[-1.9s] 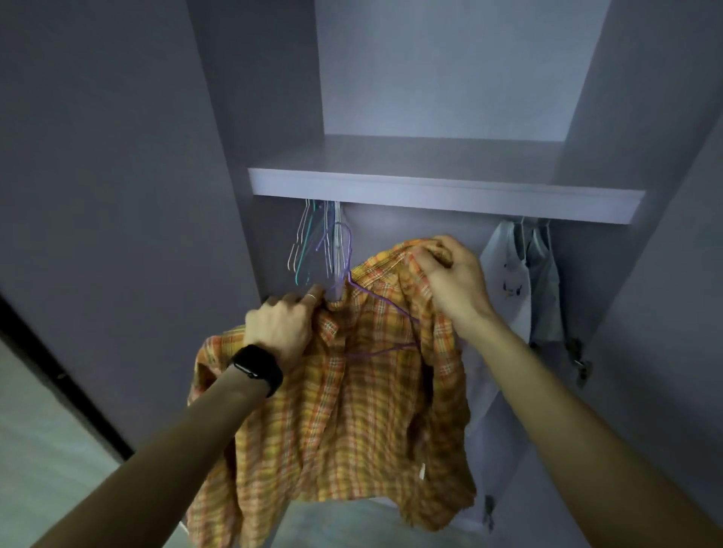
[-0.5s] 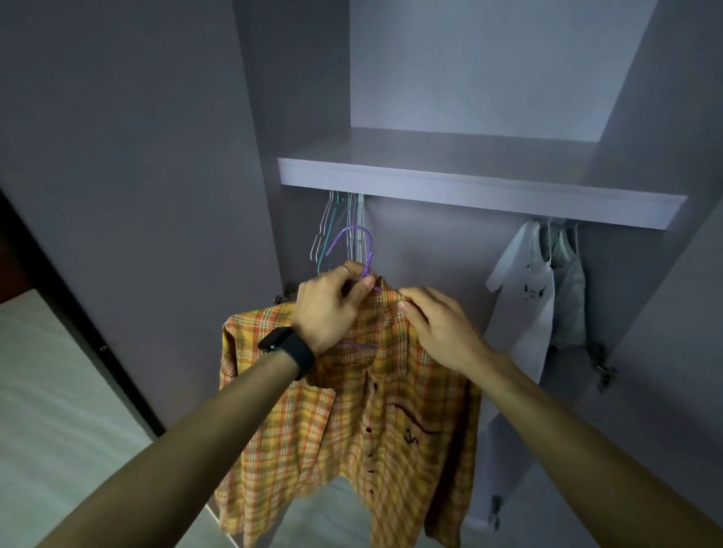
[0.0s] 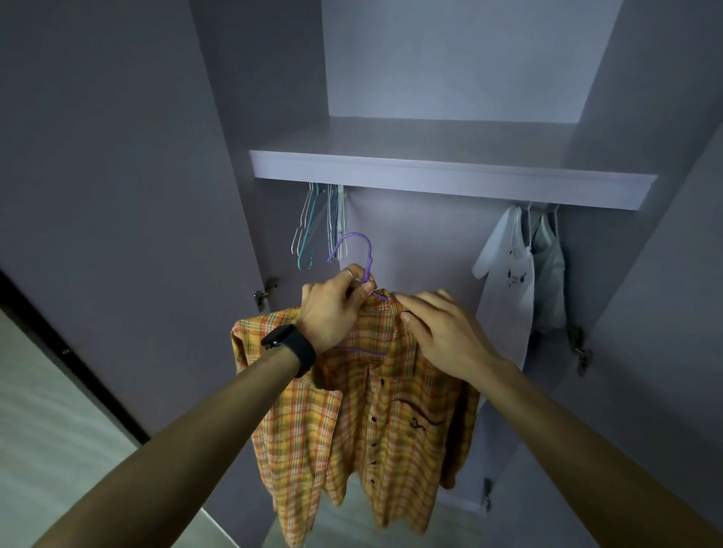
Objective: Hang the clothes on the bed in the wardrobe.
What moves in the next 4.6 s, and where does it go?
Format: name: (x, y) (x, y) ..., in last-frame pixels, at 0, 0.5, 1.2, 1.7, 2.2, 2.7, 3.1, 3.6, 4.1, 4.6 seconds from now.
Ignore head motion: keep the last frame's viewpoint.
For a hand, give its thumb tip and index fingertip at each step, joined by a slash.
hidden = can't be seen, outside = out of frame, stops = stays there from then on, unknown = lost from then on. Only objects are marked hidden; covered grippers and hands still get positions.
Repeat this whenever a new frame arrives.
orange plaid shirt: (356, 407) (398, 411) (419, 342) (442, 310) (464, 277) (456, 282) (438, 284) stops
purple hanger: (368, 288) (404, 302) (426, 220) (457, 242) (491, 203) (478, 204) (464, 204) (437, 206) stops
left hand: (370, 281)/(363, 295) (403, 303)/(405, 302) (406, 199)/(411, 156) (419, 183)/(419, 149) (421, 183)/(418, 150) (418, 185)/(417, 152) (419, 194)/(414, 152) (464, 441)/(485, 413) outside unknown
right hand: (405, 313)/(399, 294) (433, 330)/(435, 332) (453, 285)/(457, 287) (465, 276)/(468, 278) (494, 222)/(505, 224) (467, 240)/(482, 233) (460, 269)/(468, 258) (497, 505)/(512, 494) outside unknown

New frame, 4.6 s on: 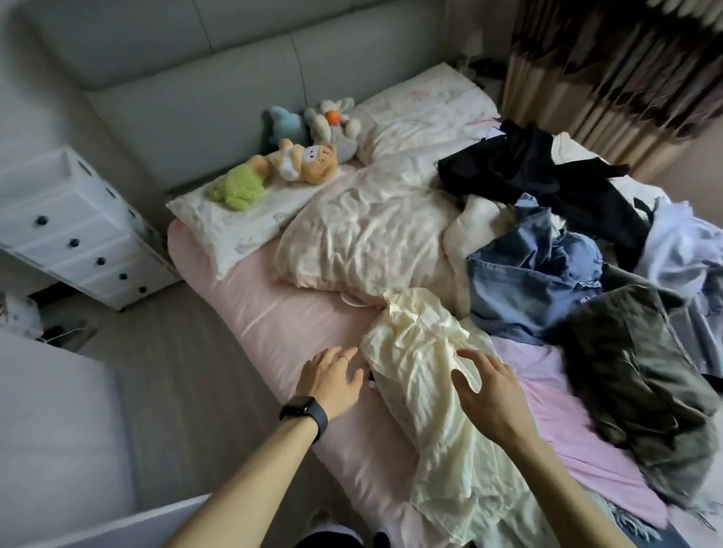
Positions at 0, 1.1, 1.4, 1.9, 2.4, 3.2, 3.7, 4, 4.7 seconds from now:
cream blouse: (435, 395) (415, 369) (428, 370) (369, 527) outside outside outside outside outside
left hand: (359, 366)/(353, 343) (339, 352)/(337, 340) (341, 315)/(333, 289) (288, 415)/(257, 338) outside unknown
right hand: (454, 376)/(457, 355) (414, 308)/(418, 312) (416, 284)/(422, 288) (327, 362)/(334, 366) outside outside outside outside outside

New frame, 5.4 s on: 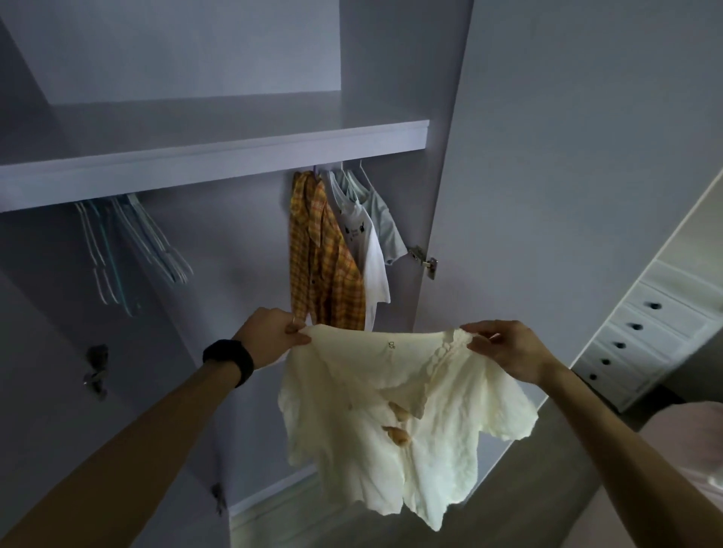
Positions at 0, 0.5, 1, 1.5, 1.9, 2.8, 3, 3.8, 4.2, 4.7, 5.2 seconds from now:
cream blouse: (395, 412) (365, 381) (320, 390) (305, 376) (174, 379) (117, 416) (125, 415) (343, 458) (377, 460) (356, 404) (363, 405)
white wire hanger: hidden hidden hidden hidden hidden (177, 228) (198, 237) (301, 319) (360, 309) (369, 329) (396, 285)
left hand: (309, 333)/(301, 340) (285, 310)/(281, 318) (320, 313)/(325, 305) (242, 312)/(235, 316) (78, 321)/(67, 318) (31, 336)/(25, 300) (37, 336)/(31, 312) (286, 386)/(275, 375) (338, 383)/(330, 374) (333, 331)/(327, 336) (235, 343)/(240, 354)
right hand: (467, 342)/(462, 338) (432, 326)/(435, 327) (320, 317)/(318, 312) (270, 310)/(263, 305) (194, 251)/(204, 246) (190, 226)/(196, 244) (225, 241)/(234, 265) (362, 384)/(346, 363) (364, 266)/(378, 287) (342, 337)/(337, 328) (388, 286)/(388, 287)

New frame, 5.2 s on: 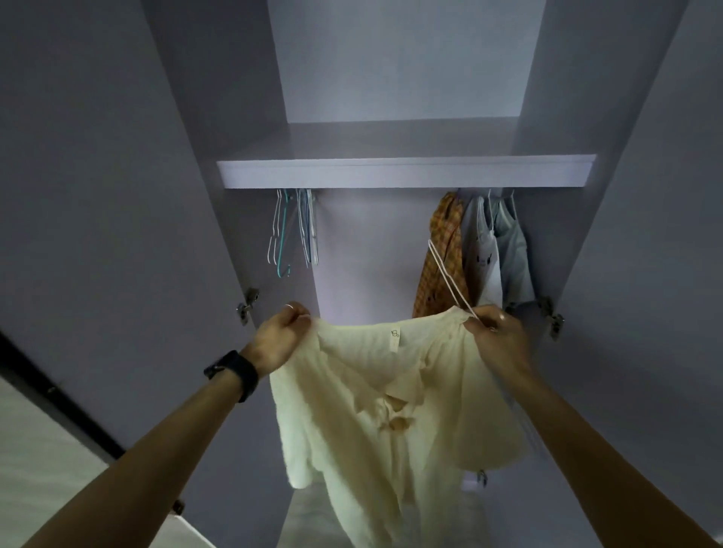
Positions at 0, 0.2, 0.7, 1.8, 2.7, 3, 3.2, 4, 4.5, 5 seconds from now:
cream blouse: (390, 418) (385, 429) (373, 382) (357, 338) (275, 332) (300, 334) (318, 320) (355, 317) (359, 344) (338, 370)
white wire hanger: (474, 322) (483, 335) (499, 280) (421, 212) (375, 167) (370, 172) (357, 221) (394, 229) (359, 243) (341, 263)
left hand: (310, 315)/(310, 324) (334, 322)/(325, 328) (397, 266)/(396, 272) (340, 188)/(346, 202) (298, 192)/(303, 199) (312, 178)/(306, 202) (285, 156)/(294, 167) (308, 202)/(310, 218) (312, 236)/(310, 251) (332, 231)/(324, 258)
right hand: (467, 320)/(463, 320) (472, 327)/(468, 325) (529, 256)/(520, 284) (450, 199)/(444, 209) (406, 173)/(400, 180) (394, 176)/(389, 185) (382, 228)/(385, 242) (384, 216)/(410, 220) (425, 223)/(429, 239) (429, 259)/(426, 281)

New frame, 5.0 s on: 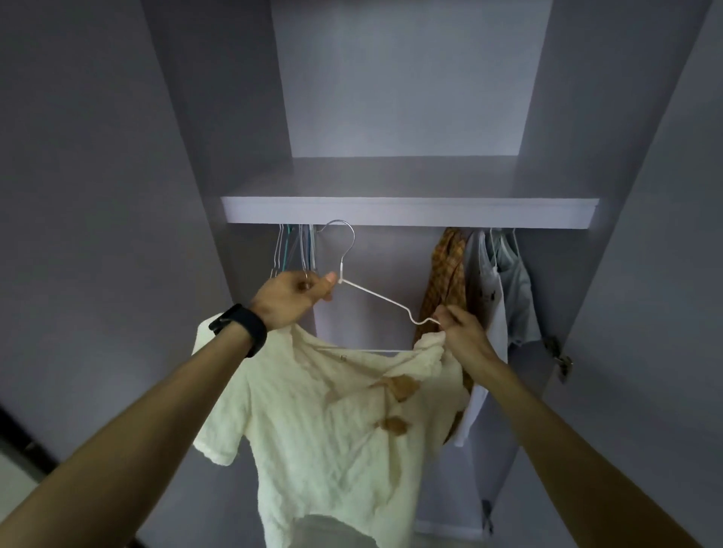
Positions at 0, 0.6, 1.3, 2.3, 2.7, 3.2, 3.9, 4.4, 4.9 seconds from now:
cream blouse: (339, 424) (320, 384) (338, 400) (369, 432) (355, 416) (376, 433) (383, 402) (408, 351) (411, 302)
white wire hanger: (345, 307) (345, 311) (322, 310) (371, 339) (352, 330) (384, 352) (376, 301) (406, 280) (424, 238)
left hand: (336, 276)/(327, 303) (327, 292)/(312, 304) (316, 285)/(301, 304) (361, 318)/(357, 333) (335, 307)/(334, 325) (371, 331)/(369, 346) (351, 283)/(349, 254) (366, 225)/(362, 192) (366, 226)/(361, 194)
right hand: (434, 303)/(431, 326) (435, 290)/(441, 316) (408, 317)/(403, 322) (405, 342)/(414, 354) (463, 375)/(474, 380) (423, 374)/(415, 361) (410, 339)/(413, 343) (414, 299)/(418, 305) (425, 254)/(431, 258)

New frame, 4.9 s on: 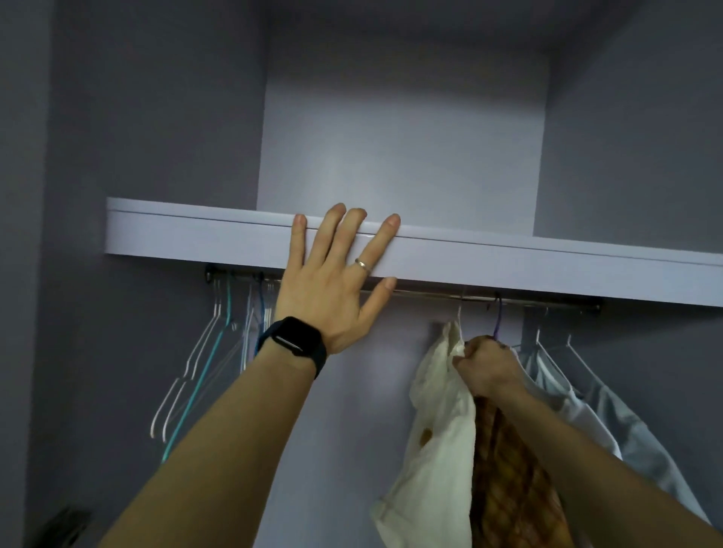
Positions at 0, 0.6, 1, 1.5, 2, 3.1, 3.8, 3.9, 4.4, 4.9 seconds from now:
cream blouse: (435, 452) (451, 486) stops
white wire hanger: (459, 328) (477, 294) stops
left hand: (387, 275)/(386, 215) (388, 276)/(377, 216) (452, 431)/(434, 355) unknown
right hand: (455, 359)/(462, 368) (469, 408)/(474, 414) outside unknown

